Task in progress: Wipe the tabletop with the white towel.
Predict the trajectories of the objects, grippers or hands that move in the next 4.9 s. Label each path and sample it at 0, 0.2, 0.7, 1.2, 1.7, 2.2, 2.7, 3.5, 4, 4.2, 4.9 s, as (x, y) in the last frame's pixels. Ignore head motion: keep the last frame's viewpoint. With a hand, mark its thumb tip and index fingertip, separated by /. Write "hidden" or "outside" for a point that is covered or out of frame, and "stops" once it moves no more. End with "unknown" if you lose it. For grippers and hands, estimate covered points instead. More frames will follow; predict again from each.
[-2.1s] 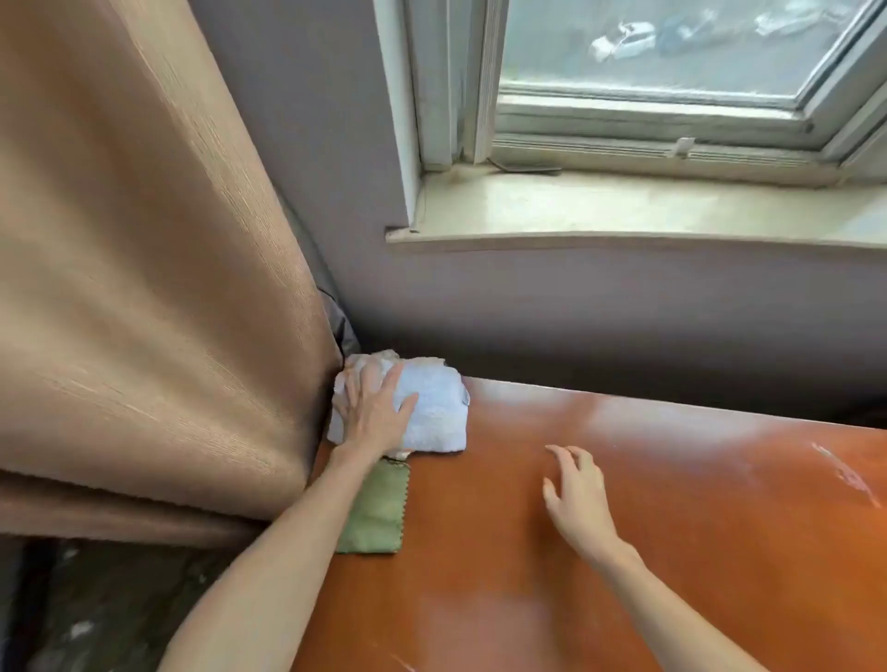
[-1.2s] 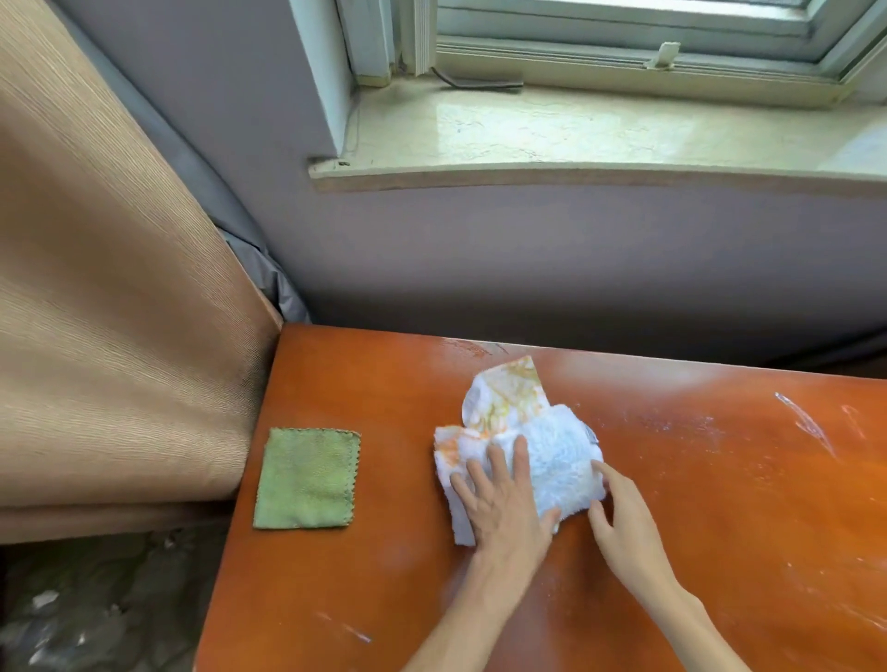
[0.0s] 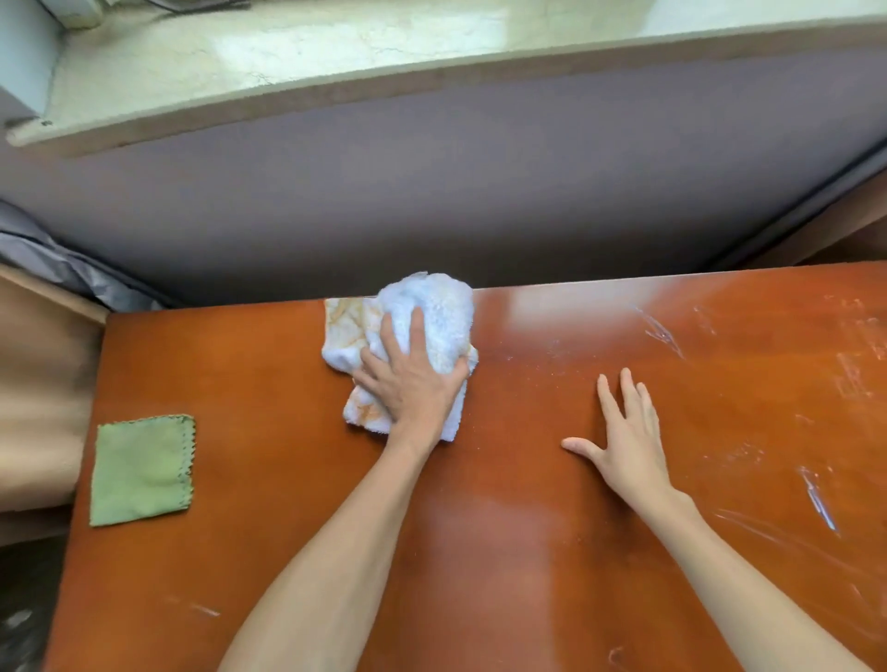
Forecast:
white towel with orange pattern: (406, 358) (469, 396) (265, 395) (444, 354) (532, 454) (435, 390) (508, 344) (543, 383) (575, 328) (680, 352) (555, 376)
left hand: (467, 356)/(414, 313) (523, 426)/(487, 366) (320, 385)/(260, 353) (496, 344)/(444, 303) (577, 479)/(538, 418) (481, 374)/(422, 345) (557, 326)/(502, 295) (585, 407)/(542, 349) (625, 319)/(582, 278) (736, 369)/(702, 313) (599, 352)/(549, 325)
right hand: (562, 435)/(606, 374) (563, 435)/(605, 376) (563, 436)/(604, 374) (562, 433)/(606, 372) (663, 407)/(657, 363) (777, 381)/(788, 347) (776, 380)/(789, 347) (774, 380)/(789, 347) (771, 383)/(787, 348) (777, 383)/(786, 349) outside

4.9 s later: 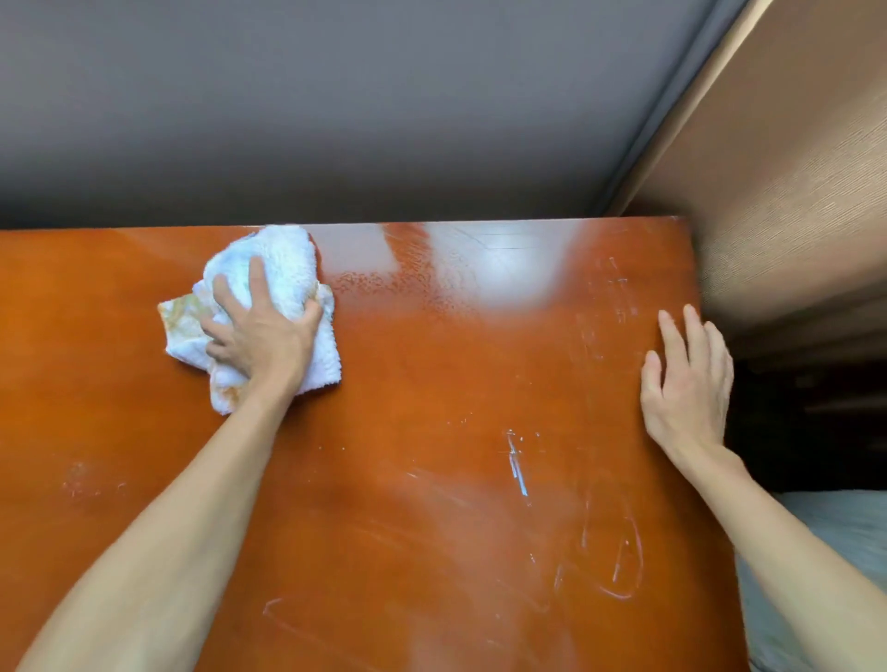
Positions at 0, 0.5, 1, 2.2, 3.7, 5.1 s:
white towel with orange pattern: (256, 317) (489, 337) (580, 287) (600, 246) (592, 335) (583, 510)
left hand: (317, 296)/(258, 262) (550, 360)/(524, 300) (636, 328)/(625, 263) (649, 274)/(645, 209) (647, 372)/(633, 303) (628, 581)/(639, 504)
right hand: (652, 352)/(666, 316) (664, 361)/(676, 328) (697, 368)/(696, 332) (702, 373)/(696, 350) (717, 464)/(714, 432) (729, 537)/(725, 493)

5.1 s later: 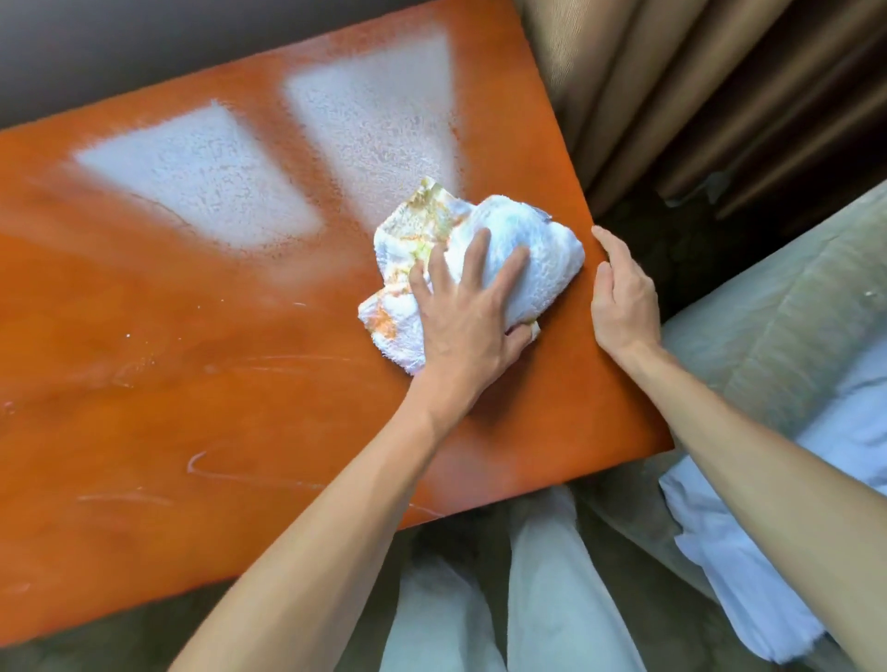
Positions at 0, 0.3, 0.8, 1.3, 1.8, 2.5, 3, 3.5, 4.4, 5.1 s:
white towel with orange pattern: (466, 280) (479, 353) (474, 216) (548, 412) (385, 346) (352, 307) (28, 397) (178, 325) outside (59, 324)
left hand: (524, 331)/(513, 254) (540, 418)/(527, 343) (549, 240)/(516, 171) (621, 444)/(583, 371) (443, 323)/(378, 287) (406, 290)/(346, 253) (85, 359)/outside (239, 307)/(198, 268) outside (113, 327)/(53, 272)
right hand: (605, 264)/(597, 231) (605, 270)/(595, 235) (619, 287)/(598, 275) (627, 335)/(612, 322) (515, 331)/(503, 293) (453, 302)/(436, 263) (346, 304)/(337, 262) (343, 300)/(334, 260) (162, 337)/(138, 298) (145, 333)/(145, 287)

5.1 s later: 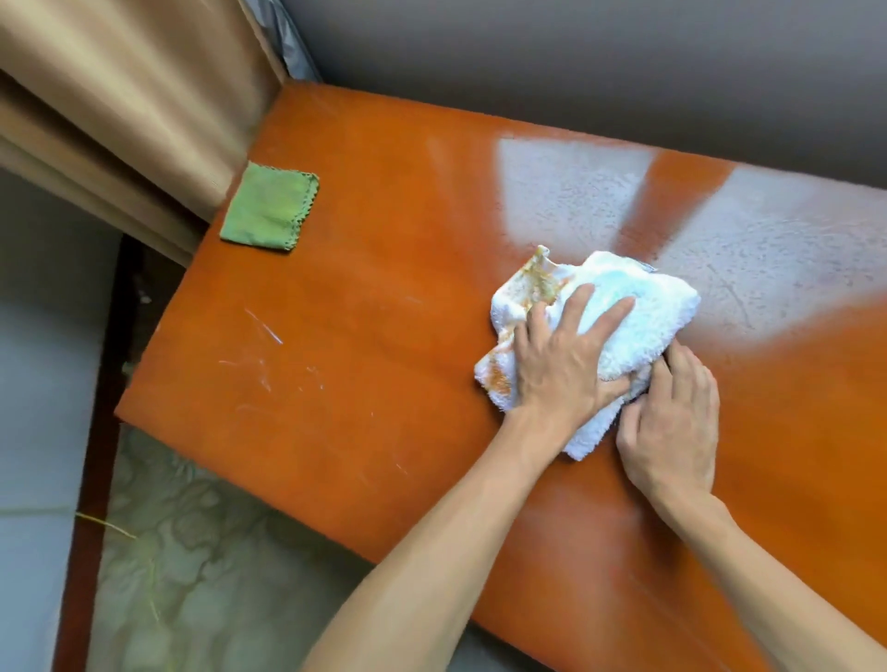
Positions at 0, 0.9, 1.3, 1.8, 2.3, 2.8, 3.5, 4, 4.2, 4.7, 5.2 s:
white towel with orange pattern: (579, 342) (291, 322) (369, 332) (296, 341) (254, 241) (447, 284) (336, 253) (320, 372) (318, 373) (314, 372) (412, 362)
small green cloth: (269, 206) (269, 206) (269, 206) (258, 209) (480, 227) (557, 177) (442, 129) (277, 196) (272, 192) stops
left hand: (628, 379)/(618, 303) (349, 315)/(310, 271) (415, 359)/(403, 304) (346, 358)/(326, 297) (298, 240)/(265, 195) (506, 330)/(489, 260) (388, 264)/(361, 211) (366, 405)/(345, 337) (365, 404)/(345, 336) (368, 389)/(340, 331) (467, 388)/(442, 322)
right hand: (644, 399)/(662, 353) (640, 397)/(656, 352) (432, 213)/(435, 178) (269, 226)/(296, 185) (494, 241)/(500, 226) (571, 208)/(571, 189) (444, 138)/(442, 131) (279, 197)/(300, 184) (283, 194)/(297, 152) (449, 307)/(456, 271) (502, 370)/(512, 336)

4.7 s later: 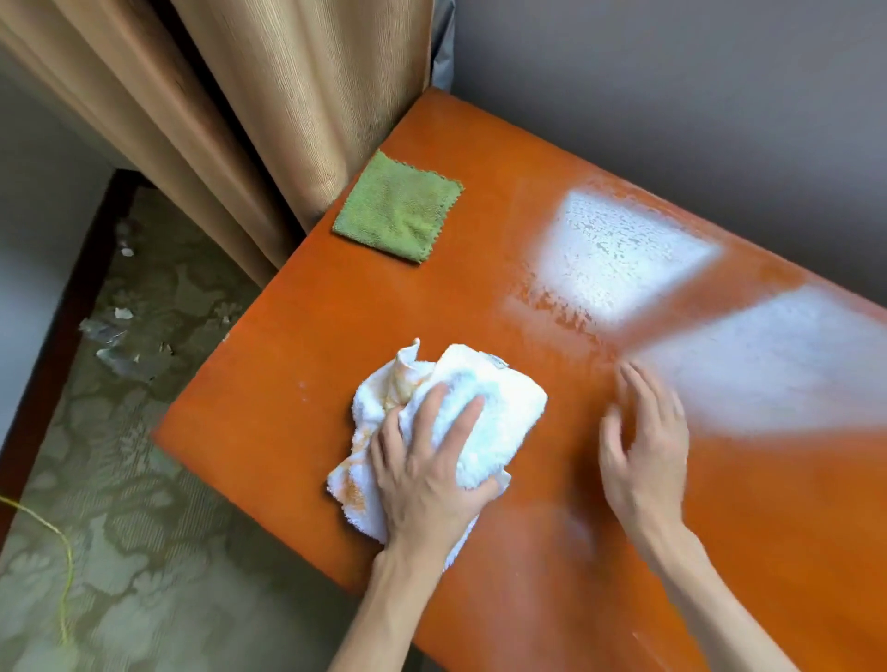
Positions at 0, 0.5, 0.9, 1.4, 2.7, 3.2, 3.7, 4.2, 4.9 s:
white towel with orange pattern: (435, 443) (550, 454) (335, 364) (343, 466) (500, 520) (753, 567) (504, 496) outside (652, 568)
left hand: (499, 478)/(475, 402) (611, 499)/(600, 421) (389, 382)/(359, 313) (407, 475)/(373, 413) (556, 548)/(545, 471) (796, 656)/(821, 560) (548, 518)/(535, 441) outside (697, 601)/(689, 516)
right hand: (618, 409)/(626, 368) (648, 484)/(657, 445) (647, 480)/(663, 439) (646, 479)/(664, 437) (831, 648)/(831, 589) outside outside outside outside

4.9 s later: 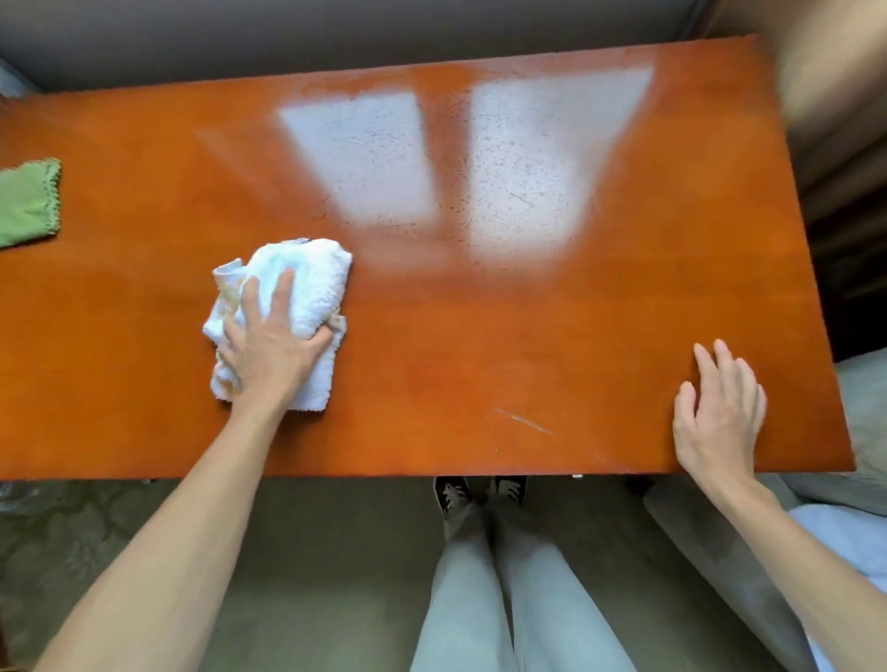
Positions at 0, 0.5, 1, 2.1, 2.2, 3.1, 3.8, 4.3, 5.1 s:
white towel with orange pattern: (281, 323) (350, 406) (626, 371) (719, 386) (751, 368) (738, 441) (313, 378) (201, 381) (148, 330)
left hand: (335, 327)/(289, 276) (408, 398)/(356, 359) (697, 396)/(660, 329) (768, 426)/(759, 359) (788, 423)/(805, 351) (755, 510)/(790, 442) (355, 368)/(305, 325) (245, 387)/(200, 334) (153, 335)/(120, 352)
right hand: (683, 382)/(700, 348) (686, 390)/(706, 352) (691, 387)/(709, 355) (833, 380)/(819, 348) (844, 385)/(826, 352) (876, 409)/(833, 393) (724, 429)/(752, 384) (423, 376)/(423, 335) (66, 316)/(155, 311)

